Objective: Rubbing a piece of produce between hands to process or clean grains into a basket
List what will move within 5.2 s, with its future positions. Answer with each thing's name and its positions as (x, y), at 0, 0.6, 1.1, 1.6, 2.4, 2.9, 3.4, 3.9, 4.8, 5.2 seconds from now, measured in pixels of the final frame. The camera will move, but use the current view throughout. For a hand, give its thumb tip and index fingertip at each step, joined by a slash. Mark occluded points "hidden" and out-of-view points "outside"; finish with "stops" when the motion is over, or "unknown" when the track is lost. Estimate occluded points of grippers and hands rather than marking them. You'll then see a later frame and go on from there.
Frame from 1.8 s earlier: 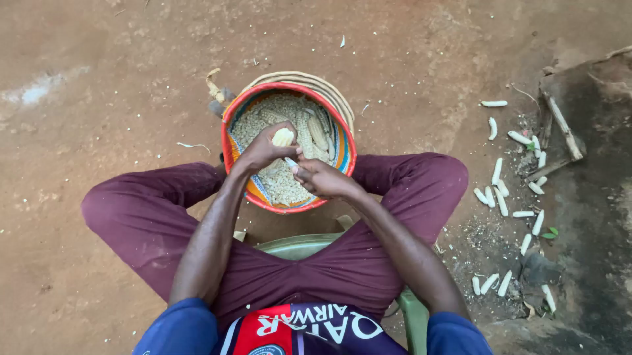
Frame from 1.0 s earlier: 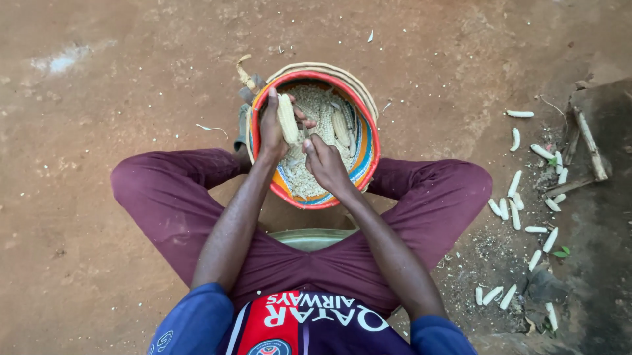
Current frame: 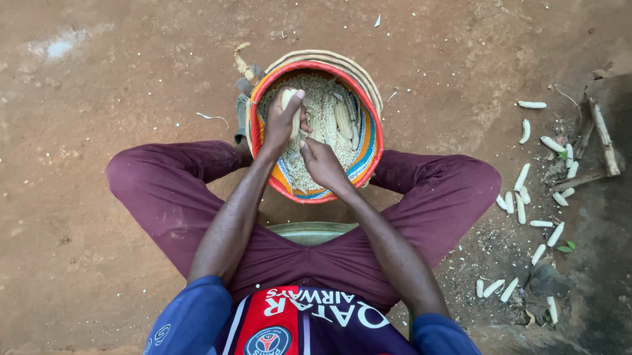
pale maize cob: (292, 112) (296, 119) (300, 127) (294, 122) (296, 124) (296, 120) (300, 122) (296, 123) stops
small metal knife: (302, 140) (309, 130) (310, 141) (305, 127) (304, 144) (309, 134) (308, 138) (307, 125) (301, 140) (305, 132)
left hand: (299, 94)/(299, 95) (298, 91)/(303, 97) (318, 121)/(321, 122) (297, 98)/(298, 106) (312, 113)/(312, 118) (303, 97)/(308, 99) (320, 115)/(320, 119) (303, 98)/(301, 103) (312, 109)/(309, 114) (309, 105)/(300, 103)
right hand: (302, 146)/(301, 161) (311, 135)/(308, 139) (310, 142)/(312, 156) (307, 128)/(301, 142) (306, 153)/(307, 169) (310, 137)/(309, 151) (310, 142)/(311, 158) (307, 135)/(303, 145) (300, 150)/(304, 158) (305, 140)/(303, 153)

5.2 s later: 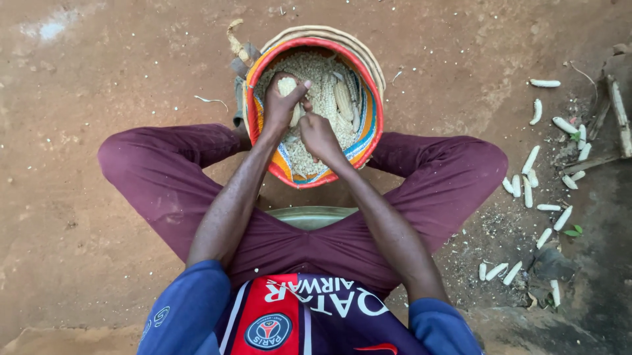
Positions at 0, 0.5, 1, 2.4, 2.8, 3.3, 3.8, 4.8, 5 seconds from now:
small metal knife: (302, 112) (299, 123) (298, 120) (306, 115) (298, 125) (298, 120) (299, 120) (307, 111) (304, 115)
left hand: (306, 83)/(296, 81) (294, 75)/(292, 73) (304, 82)/(297, 80) (296, 77)/(292, 77) (294, 78)/(292, 76) (296, 81)/(293, 78) (291, 68)/(288, 77) (285, 66)/(292, 74) (285, 66)/(293, 75)
right hand: (303, 121)/(300, 134) (301, 127)/(307, 140) (299, 128)/(297, 143) (308, 121)/(304, 132) (301, 131)/(304, 142) (297, 126)/(295, 133) (302, 125)/(303, 134) (309, 117)/(307, 123) (305, 120)/(309, 124)

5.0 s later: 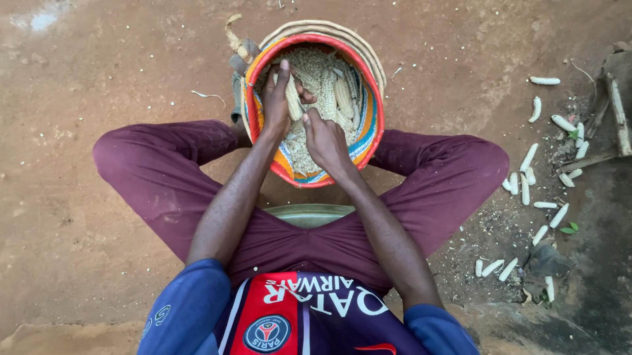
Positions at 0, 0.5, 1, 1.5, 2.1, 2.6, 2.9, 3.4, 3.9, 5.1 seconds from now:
pale maize cob: (291, 97) (291, 96) (299, 96) (291, 95) (287, 97) (294, 105) (296, 105) (294, 105) (296, 105) (299, 116)
left hand: (285, 63)/(293, 72) (298, 70)/(297, 73) (306, 77)/(308, 70) (299, 70)/(293, 76) (275, 59)/(292, 74) (305, 76)/(307, 86) (303, 77)/(304, 82) (295, 72)/(299, 82) (295, 68)/(303, 82) (311, 89)/(313, 99)
right hand: (306, 118)/(309, 123) (306, 121)/(303, 128) (312, 118)/(312, 127) (306, 130)/(308, 122) (311, 116)/(312, 120) (303, 120)/(306, 135) (303, 121)/(309, 117) (301, 127)/(306, 137) (311, 115)/(309, 120) (307, 120)/(312, 113)

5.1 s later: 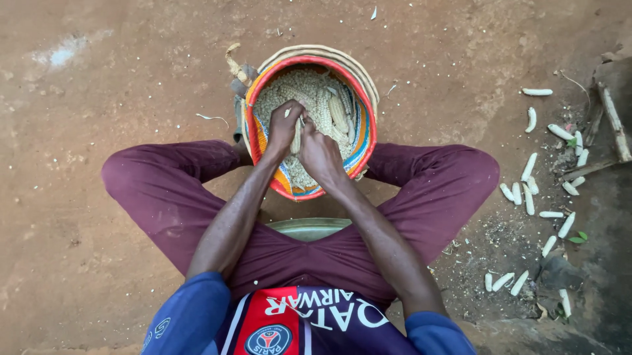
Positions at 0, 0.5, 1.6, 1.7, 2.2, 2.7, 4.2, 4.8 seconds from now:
small metal knife: (302, 122) (310, 118) (306, 126) (306, 126) (303, 126) (298, 123) (328, 107) (328, 107)
left hand: (306, 107)/(307, 116) (295, 93)/(302, 104) (317, 107)/(311, 120) (314, 107)/(310, 119) (307, 100)/(306, 121) (296, 94)/(298, 113) (292, 84)/(312, 108) (297, 89)/(314, 113)
right hand: (302, 136)/(306, 129) (308, 128)/(307, 131) (306, 126)/(302, 141) (305, 123)/(300, 144) (298, 131)/(302, 135) (297, 134)/(298, 146) (302, 122)/(294, 125) (308, 117)/(294, 121)

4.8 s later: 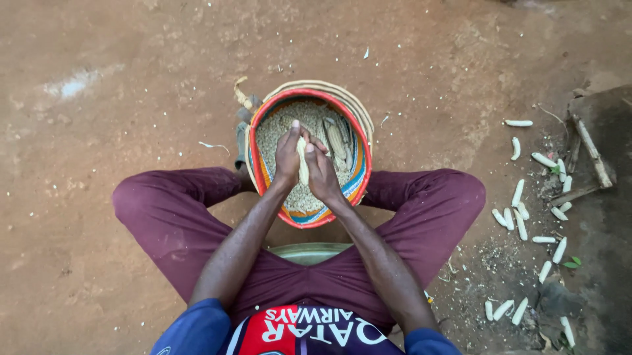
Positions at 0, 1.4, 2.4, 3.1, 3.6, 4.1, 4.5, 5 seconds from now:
pale maize cob: (302, 160) (299, 160) (287, 157) (294, 152) (299, 162) (302, 164) (307, 170) (312, 167)
left hand: (300, 120)/(315, 142) (296, 124)/(296, 135) (282, 118)/(283, 132) (284, 116)/(295, 131) (288, 122)/(308, 145) (291, 126)/(318, 147) (295, 129)/(328, 137) (306, 135)/(324, 125)
right hand: (309, 145)/(296, 149) (306, 150)/(297, 174) (298, 161)/(296, 174) (292, 159)/(290, 167) (302, 154)/(293, 156) (305, 150)/(298, 167) (306, 145)/(296, 149) (317, 140)/(299, 145)

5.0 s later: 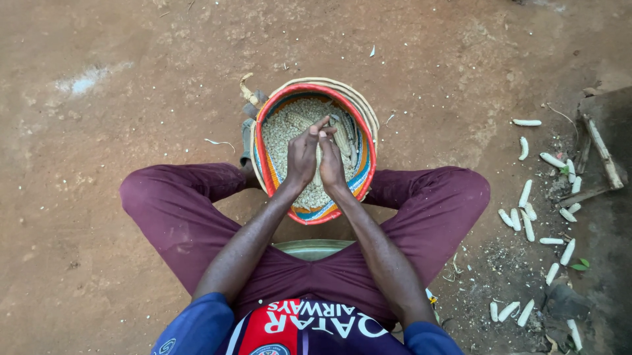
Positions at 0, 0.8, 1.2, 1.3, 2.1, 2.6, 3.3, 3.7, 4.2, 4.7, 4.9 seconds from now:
pale maize cob: (318, 160) (311, 160) (306, 158) (307, 155) (295, 150) (294, 152) (308, 158) (310, 147) (313, 148) (303, 155) (308, 161)
left hand: (312, 128)/(330, 118) (305, 124)/(320, 139) (296, 119)/(315, 139) (293, 119)/(316, 139) (276, 114)/(293, 128) (276, 117)/(293, 131) (301, 115)/(315, 139) (296, 116)/(323, 136) (304, 120)/(330, 138) (288, 115)/(308, 137) (316, 121)/(315, 141)
right hand: (323, 133)/(304, 139) (312, 138)/(302, 132) (312, 146)/(300, 162) (317, 145)/(305, 163) (307, 149)/(302, 166) (309, 150)/(303, 162) (312, 138)/(300, 142) (306, 142)/(298, 155) (311, 143)/(306, 163) (303, 151)/(300, 170) (314, 146)/(306, 170)

